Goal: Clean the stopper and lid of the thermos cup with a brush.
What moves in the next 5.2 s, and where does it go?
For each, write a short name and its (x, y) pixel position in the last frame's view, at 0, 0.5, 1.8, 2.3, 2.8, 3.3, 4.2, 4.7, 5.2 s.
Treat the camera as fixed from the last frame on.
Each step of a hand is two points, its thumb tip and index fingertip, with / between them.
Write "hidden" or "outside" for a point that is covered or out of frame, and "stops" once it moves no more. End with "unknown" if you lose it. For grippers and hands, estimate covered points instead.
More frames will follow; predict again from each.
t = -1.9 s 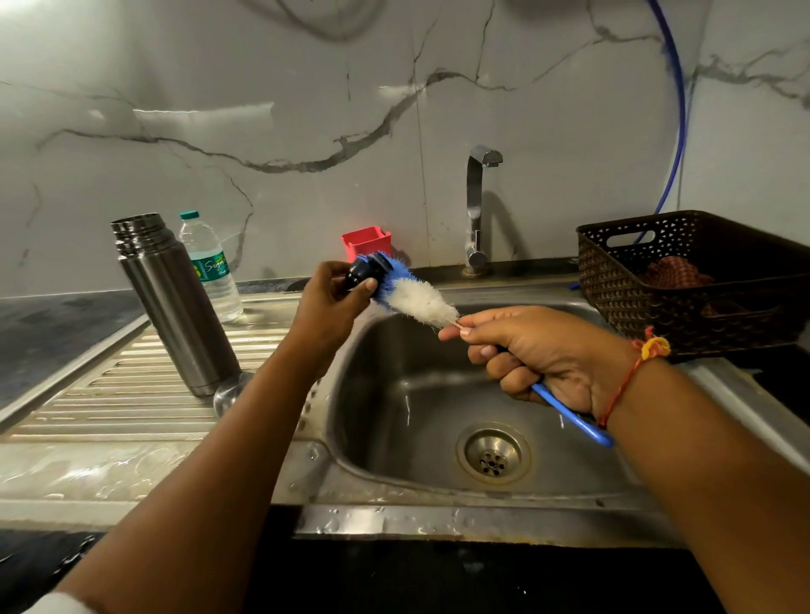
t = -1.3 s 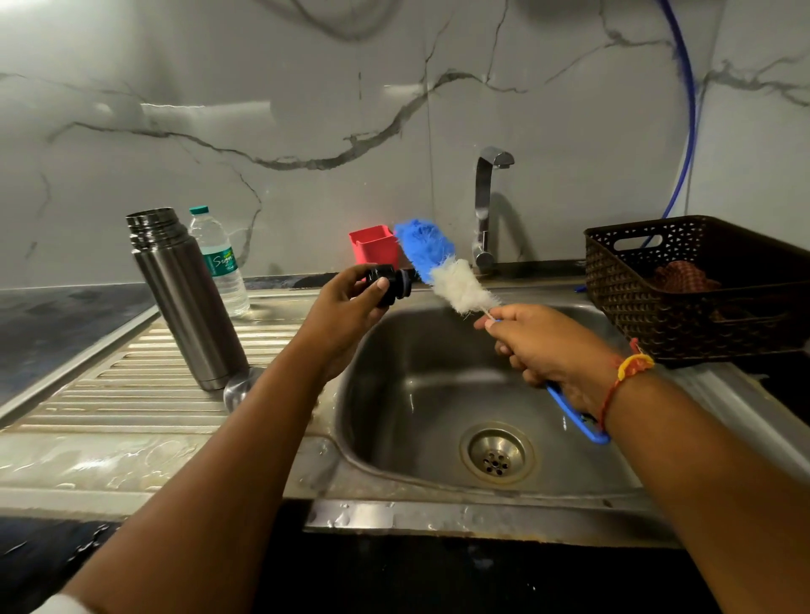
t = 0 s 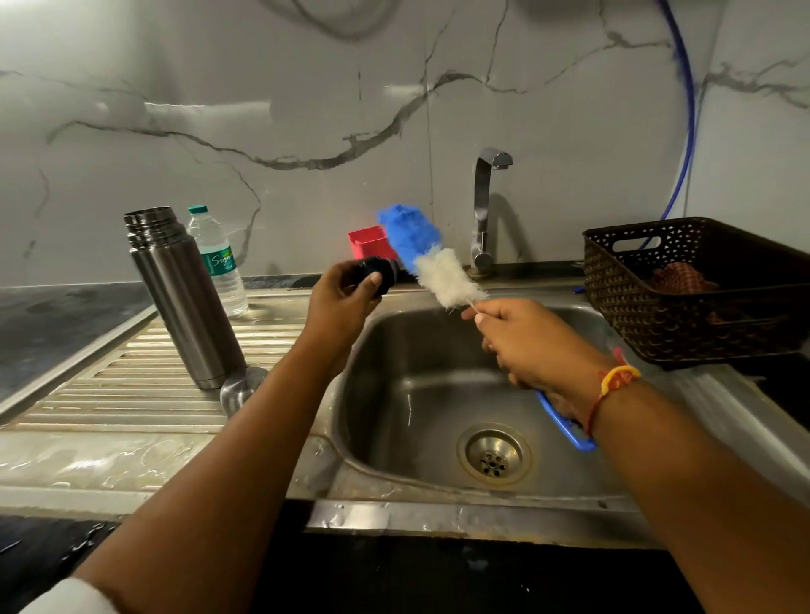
blue and white bottle brush: (471, 305) (455, 323) (456, 324) (450, 328) (456, 321) (463, 302) (466, 313) (461, 309) (455, 321)
black thermos stopper: (373, 276) (370, 265) (377, 281) (375, 283) (350, 267) (352, 273) (359, 272) (354, 272) (351, 269)
left hand: (375, 280)/(365, 268) (359, 271)/(358, 268) (381, 286)/(364, 269) (379, 275)/(371, 277) (337, 261)/(351, 265) (338, 265)/(345, 269) (355, 271)/(351, 266) (352, 275)/(345, 273) (359, 275)/(348, 263)
right hand: (481, 313)/(461, 315) (462, 327)/(432, 332) (457, 335)/(440, 325) (456, 336)/(437, 320) (467, 329)/(444, 330) (474, 311)/(451, 317) (465, 317)/(457, 325) (467, 316)/(448, 312) (461, 325)/(446, 311)

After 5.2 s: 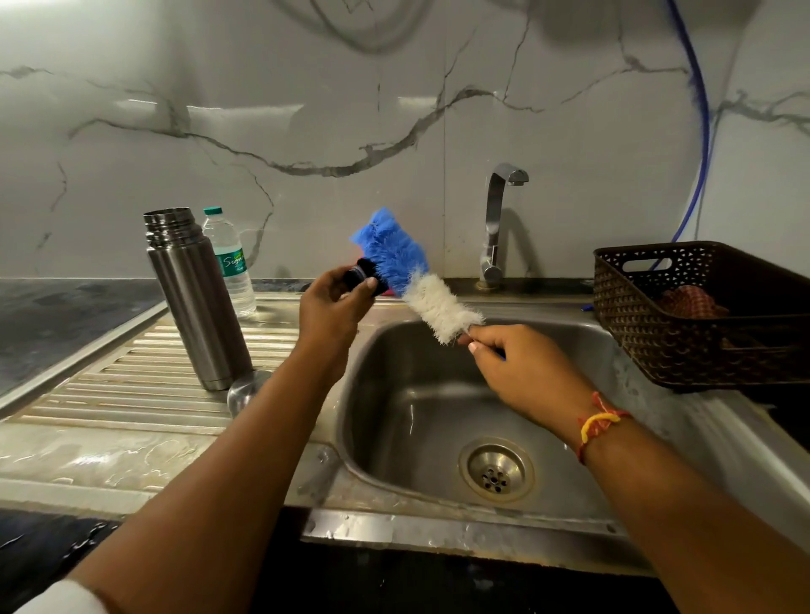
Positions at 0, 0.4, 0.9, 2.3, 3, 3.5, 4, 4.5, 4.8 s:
blue and white bottle brush: (466, 334) (460, 336) (465, 332) (480, 337) (481, 325) (481, 335) (488, 325) (468, 343) (459, 348)
black thermos stopper: (363, 277) (364, 277) (371, 274) (407, 288) (398, 285) (400, 302) (364, 287) (355, 286) (347, 282)
left hand: (371, 283)/(361, 271) (375, 282)/(367, 272) (381, 285)/(366, 270) (400, 298)/(399, 275) (390, 296)/(389, 276) (393, 315)/(394, 295) (363, 298)/(351, 272) (372, 293)/(351, 274) (365, 287)/(343, 269)
right hand: (472, 338)/(457, 323) (468, 342)/(452, 329) (469, 343)/(454, 331) (482, 344)/(460, 352) (491, 337)/(468, 334) (492, 342)/(469, 346) (493, 334)/(479, 345) (471, 345)/(453, 353) (461, 353)/(443, 359)

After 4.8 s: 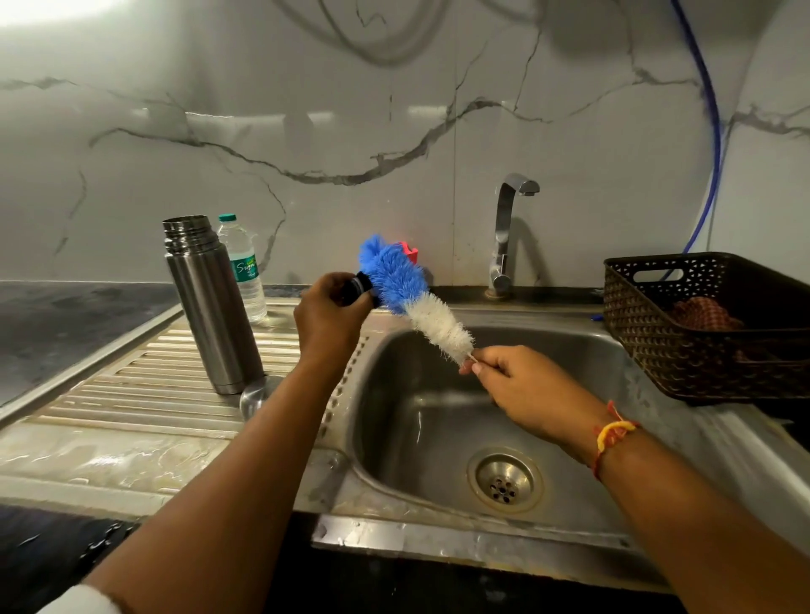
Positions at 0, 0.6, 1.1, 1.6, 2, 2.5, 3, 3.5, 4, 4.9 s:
blue and white bottle brush: (470, 357) (490, 332) (473, 351) (485, 339) (480, 349) (484, 349) (479, 345) (478, 353) (468, 361) (494, 353)
black thermos stopper: (358, 290) (377, 274) (365, 280) (405, 292) (387, 287) (402, 287) (406, 291) (405, 307) (386, 294) (392, 287)
left hand: (376, 295)/(354, 277) (369, 285)/(368, 274) (367, 289)/(371, 278) (391, 298)/(394, 283) (387, 297)/(387, 285) (391, 296)/(384, 283) (393, 300)/(393, 288) (401, 310)/(394, 297) (387, 299)/(384, 290) (379, 276)/(378, 261)
right hand: (472, 362)/(453, 368) (494, 336)/(472, 343) (475, 355)/(458, 367) (486, 347)/(467, 355) (485, 352)/(467, 363) (484, 357)/(468, 368) (481, 351)/(462, 361) (484, 358)/(470, 370) (477, 363)/(456, 377) (491, 356)/(480, 364)

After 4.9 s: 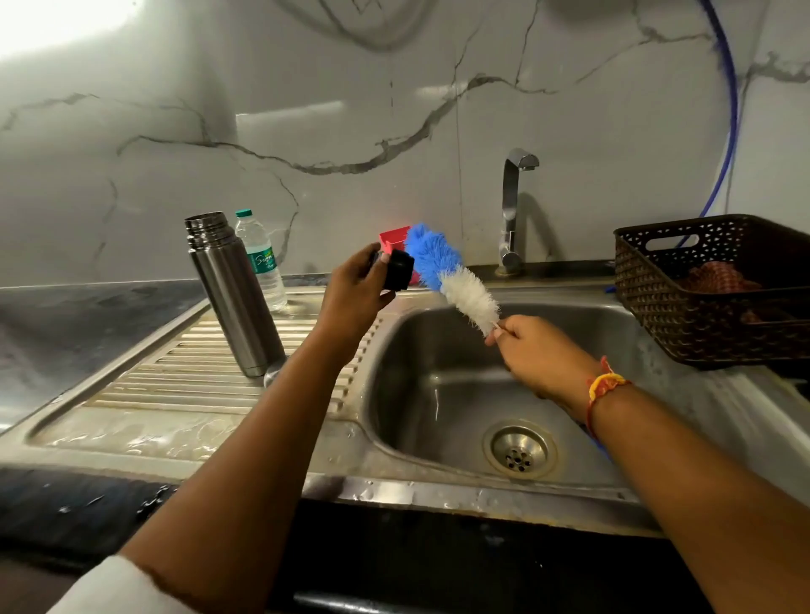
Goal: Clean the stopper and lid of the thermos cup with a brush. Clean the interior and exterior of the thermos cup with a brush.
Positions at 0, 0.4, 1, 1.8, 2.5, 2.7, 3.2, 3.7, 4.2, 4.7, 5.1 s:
blue and white bottle brush: (497, 327) (484, 329) (483, 336) (488, 330) (521, 307) (518, 320) (519, 321) (519, 300) (506, 305) (488, 321) (477, 325)
black thermos stopper: (395, 268) (280, 312) (245, 398) stops
stainless steel thermos body: (235, 296) (235, 296) (235, 296) (237, 295) (434, 281) (458, 300) (458, 301) (409, 269) (355, 270) (359, 274) (342, 280)
left hand: (383, 259)/(383, 245) (286, 307)/(277, 291) (257, 383)/(245, 364) (268, 311)/(235, 301) (447, 316)/(432, 259) (450, 331)/(452, 270) (440, 295)/(449, 304) (435, 280)/(407, 277) (391, 258)/(369, 258) (393, 256)/(373, 261) (370, 249)/(364, 267)
right hand: (493, 330)/(484, 338) (481, 334)/(474, 344) (482, 340)/(479, 349) (486, 336)/(482, 347) (513, 270)/(489, 306) (501, 273)/(481, 310) (480, 331)/(483, 328) (523, 294)/(504, 308) (505, 312)/(489, 314) (486, 325)/(475, 312) (475, 329)/(463, 321)

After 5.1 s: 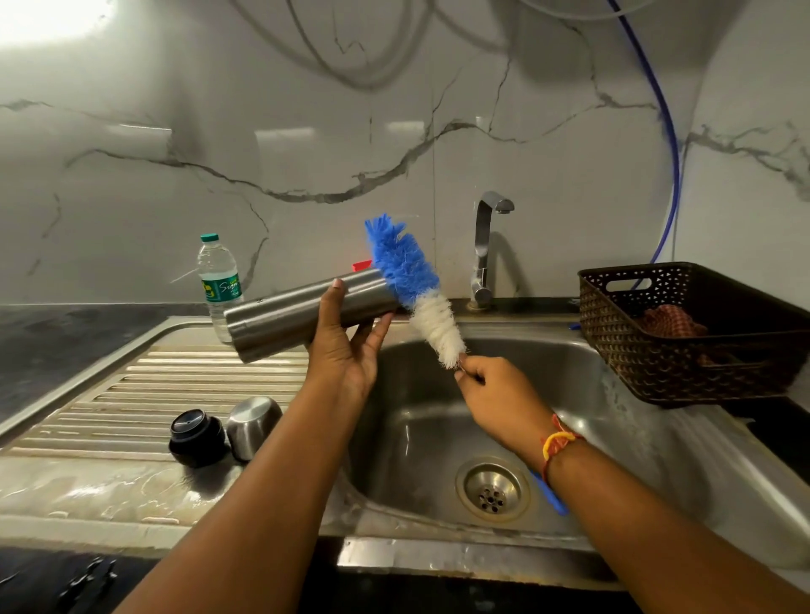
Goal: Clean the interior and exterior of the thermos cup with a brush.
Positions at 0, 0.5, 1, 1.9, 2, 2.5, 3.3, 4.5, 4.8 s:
blue and white bottle brush: (457, 363) (477, 350) (467, 356) (472, 363) (467, 371) (456, 358) (481, 340) (482, 365) (486, 360)
stainless steel thermos body: (319, 314) (302, 315) (323, 311) (298, 316) (291, 309) (318, 300) (338, 298) (330, 290) (312, 295)
left hand: (350, 283)/(341, 300) (331, 280)/(320, 301) (354, 286)/(340, 302) (325, 279)/(316, 300) (319, 276)/(311, 296) (359, 285)/(343, 287) (357, 283)/(364, 294) (371, 297)/(329, 288) (337, 282)/(325, 289)
right hand: (455, 368)/(443, 358) (477, 348)/(465, 352) (472, 360)/(458, 345) (474, 370)/(456, 374) (469, 375)/(450, 378) (461, 363)/(438, 367) (484, 348)/(460, 347) (485, 373)/(476, 389) (491, 366)/(472, 370)

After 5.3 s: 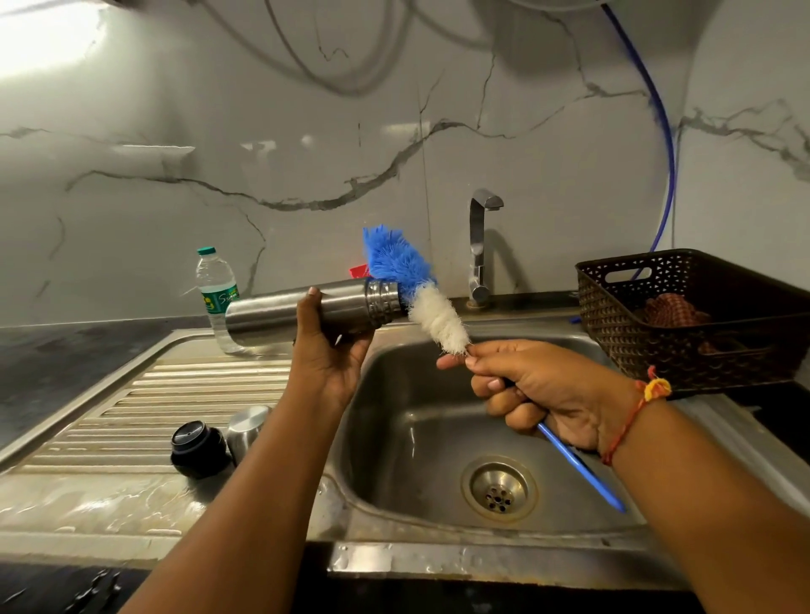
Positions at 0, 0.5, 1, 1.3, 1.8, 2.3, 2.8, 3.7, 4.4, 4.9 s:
blue and white bottle brush: (464, 351) (467, 345) (458, 352) (455, 350) (478, 340) (481, 337) (482, 329) (456, 360) (457, 372) (446, 368)
stainless steel thermos body: (316, 313) (316, 308) (324, 306) (321, 304) (319, 310) (297, 315) (321, 306) (315, 305) (329, 309) (352, 304)
left hand: (333, 290)/(346, 303) (324, 287)/(344, 295) (336, 290)/(334, 299) (345, 292)/(323, 296) (323, 288)/(340, 296) (283, 286)/(320, 305) (333, 289)/(320, 302) (313, 283)/(315, 299) (345, 295)/(335, 304) (357, 290)/(350, 301)
right hand: (470, 362)/(443, 366) (472, 355)/(443, 360) (460, 357)/(424, 361) (452, 352)/(414, 355) (474, 349)/(457, 351) (489, 340)/(467, 341) (475, 337)/(469, 338) (455, 367)/(436, 355) (455, 371)/(439, 369) (445, 374)/(428, 382)

